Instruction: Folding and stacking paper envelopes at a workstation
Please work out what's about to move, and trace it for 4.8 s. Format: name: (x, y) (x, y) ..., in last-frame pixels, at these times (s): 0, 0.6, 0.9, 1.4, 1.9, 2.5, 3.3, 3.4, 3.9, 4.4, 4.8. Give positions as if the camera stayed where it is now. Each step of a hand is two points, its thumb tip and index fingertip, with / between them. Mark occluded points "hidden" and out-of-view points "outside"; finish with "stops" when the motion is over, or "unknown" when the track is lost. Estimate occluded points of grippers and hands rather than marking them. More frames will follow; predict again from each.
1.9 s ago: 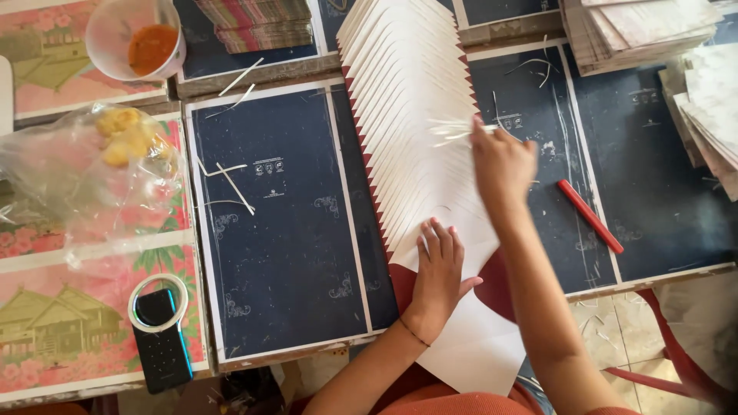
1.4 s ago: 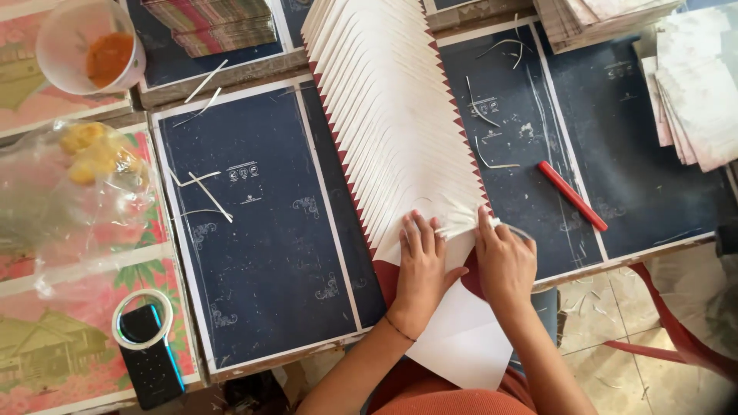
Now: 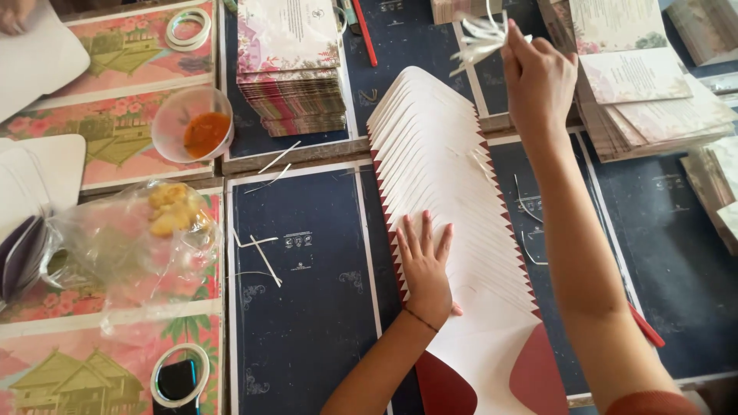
bunch of white tape backing strips: (484, 40) (434, 112) (450, 101) (432, 92) (435, 153) (474, 182) (461, 161) (462, 149) (386, 179) (386, 90) (385, 128)
right hand: (509, 43)/(510, 25) (448, 113)/(448, 104) (465, 110)/(462, 108) (455, 98)/(451, 88) (450, 160)/(451, 146) (488, 195)/(490, 181) (476, 171)/(478, 159) (481, 153)/(482, 141) (398, 173)/(388, 152) (402, 80)/(397, 82) (400, 123)/(391, 107)

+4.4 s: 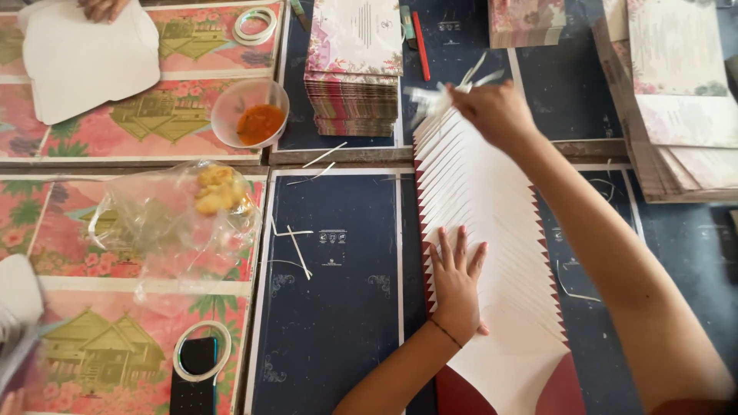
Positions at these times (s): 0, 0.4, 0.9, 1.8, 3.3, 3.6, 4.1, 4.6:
bunch of white tape backing strips: (438, 101) (428, 139) (442, 107) (428, 111) (446, 261) (428, 259) (510, 195) (432, 314)
left hand: (488, 334)/(486, 243) (489, 339)/(489, 246) (486, 332)/(484, 246) (486, 334)/(486, 243) (492, 337)/(495, 322) (494, 342)/(496, 328) (498, 344)/(496, 340) (500, 399)/(495, 377)
right hand: (457, 94)/(450, 95) (444, 136)/(437, 120) (456, 108)/(449, 100) (442, 105)/(428, 88) (472, 263)/(446, 244) (451, 257)/(436, 232) (531, 205)/(537, 216) (458, 312)/(443, 296)

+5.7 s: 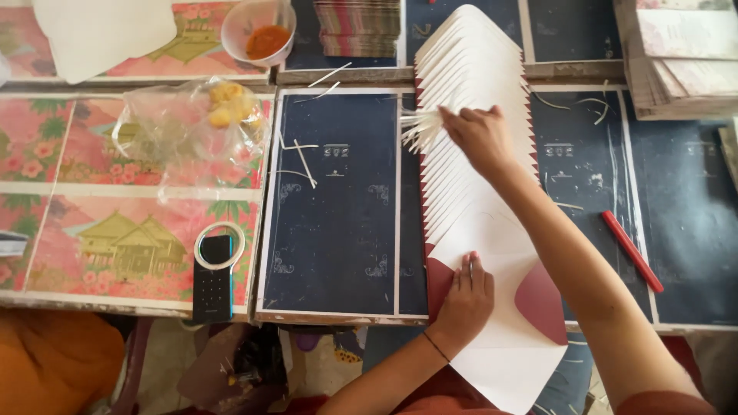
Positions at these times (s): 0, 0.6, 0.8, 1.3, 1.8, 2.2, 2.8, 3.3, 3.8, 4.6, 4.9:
fanned stack of maroon and white envelopes: (484, 202) (484, 202) (484, 202) (484, 202) (484, 202) (484, 202) (487, 186) (489, 183) (501, 197) (566, 275) (569, 279)
bunch of white tape backing strips: (424, 124) (682, 399) (616, 414) hidden hidden hidden hidden hidden hidden hidden hidden
grey utility knife: hidden hidden hidden hidden (669, 295) (655, 219) (655, 219) (655, 219) (655, 219) hidden hidden
left hand: (482, 279)/(482, 271) (523, 283)/(487, 265) (520, 283)/(483, 264) (538, 279)/(492, 243) (527, 273)/(479, 235) (522, 281)/(465, 252) (525, 279)/(477, 227) (529, 273)/(478, 223) (524, 281)/(482, 228) (493, 319)/(509, 290) (487, 348)/(477, 272)
right hand: (447, 123)/(441, 105) outside/(700, 397) (605, 410)/outside (621, 394)/(619, 395) (651, 281)/(669, 268) (548, 106)/(549, 87) (515, 55)/(526, 51) (550, 81)/(536, 84) (513, 139)/(543, 82) (632, 298)/(693, 307) (649, 313)/(694, 306)

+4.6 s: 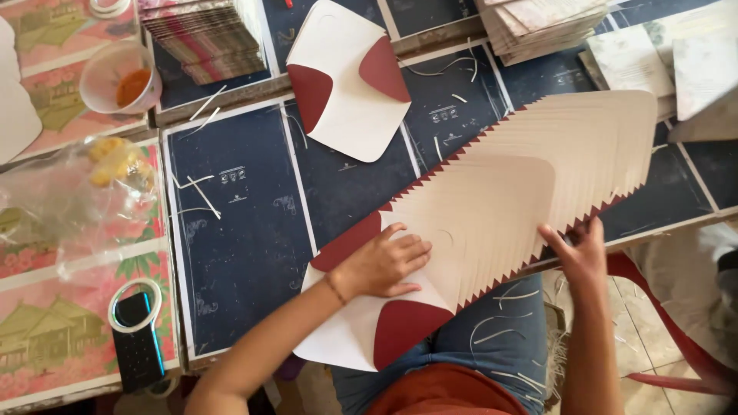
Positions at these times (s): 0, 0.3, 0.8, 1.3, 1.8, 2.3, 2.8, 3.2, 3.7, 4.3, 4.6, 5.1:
left hand: (419, 289)/(426, 256) (403, 319)/(372, 248) (405, 322)/(367, 260) (397, 317)/(349, 253) (422, 270)/(424, 258) (433, 299)/(420, 272) (434, 292)/(428, 268) (420, 302)/(416, 279) (443, 281)/(444, 263) (413, 315)/(412, 291) (436, 293)/(438, 269) (418, 302)/(422, 283)
right hand: (539, 228)/(598, 219) (554, 236)/(590, 218) (487, 248)/(468, 236) (379, 279)/(378, 248) (479, 236)/(469, 228) (432, 246)/(414, 221) (452, 237)/(452, 225) (438, 246)/(424, 219) (498, 231)/(486, 215) (423, 252)/(409, 225) (449, 251)/(442, 227) (420, 257)/(412, 227)

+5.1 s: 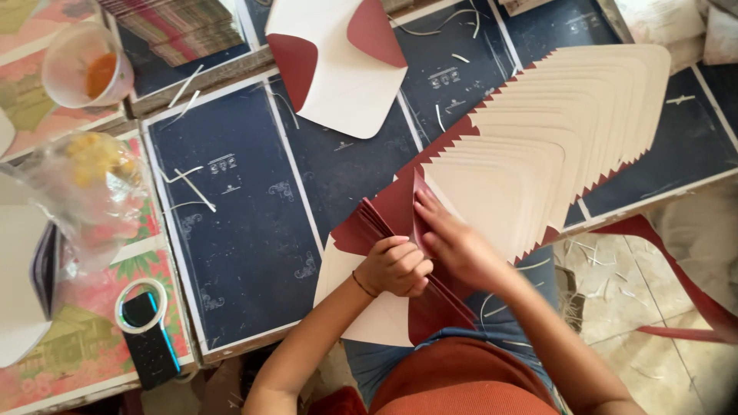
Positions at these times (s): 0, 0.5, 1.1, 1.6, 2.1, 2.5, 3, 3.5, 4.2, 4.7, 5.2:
left hand: (427, 282)/(430, 262) (463, 255)/(465, 237) (474, 253)/(468, 234) (450, 283)/(446, 252) (477, 254)/(483, 228) (471, 268)/(471, 240) (475, 257)/(470, 235) (458, 272)/(458, 245) (483, 248)/(480, 224) (507, 239)/(499, 211) (489, 243)/(489, 219)
right hand: (426, 237)/(415, 206) (526, 187)/(510, 187) (534, 185)/(523, 168) (420, 234)/(415, 203) (498, 189)/(482, 187) (453, 216)/(439, 201) (479, 201)/(459, 169) (429, 218)/(421, 191) (482, 195)/(465, 174) (571, 169)/(552, 158) (452, 192)/(441, 179)

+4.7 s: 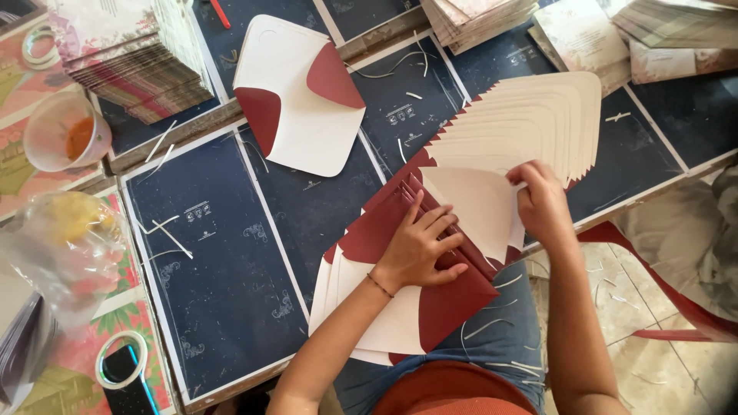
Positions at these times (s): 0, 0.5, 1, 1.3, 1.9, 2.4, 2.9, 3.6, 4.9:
left hand: (469, 263)/(460, 237) (453, 269)/(453, 245) (463, 245)/(468, 223) (461, 241)/(465, 220) (462, 241)/(464, 220) (463, 240)/(463, 220) (461, 256)/(458, 235) (477, 235)/(478, 213) (485, 224)/(479, 207)
right hand: (526, 189)/(507, 181) (426, 217)/(415, 205) (492, 178)/(500, 163) (502, 187)/(508, 172) (498, 201)/(505, 187) (497, 206)/(503, 205) (487, 210)/(447, 181) (503, 167)/(482, 159) (507, 163)/(508, 146)

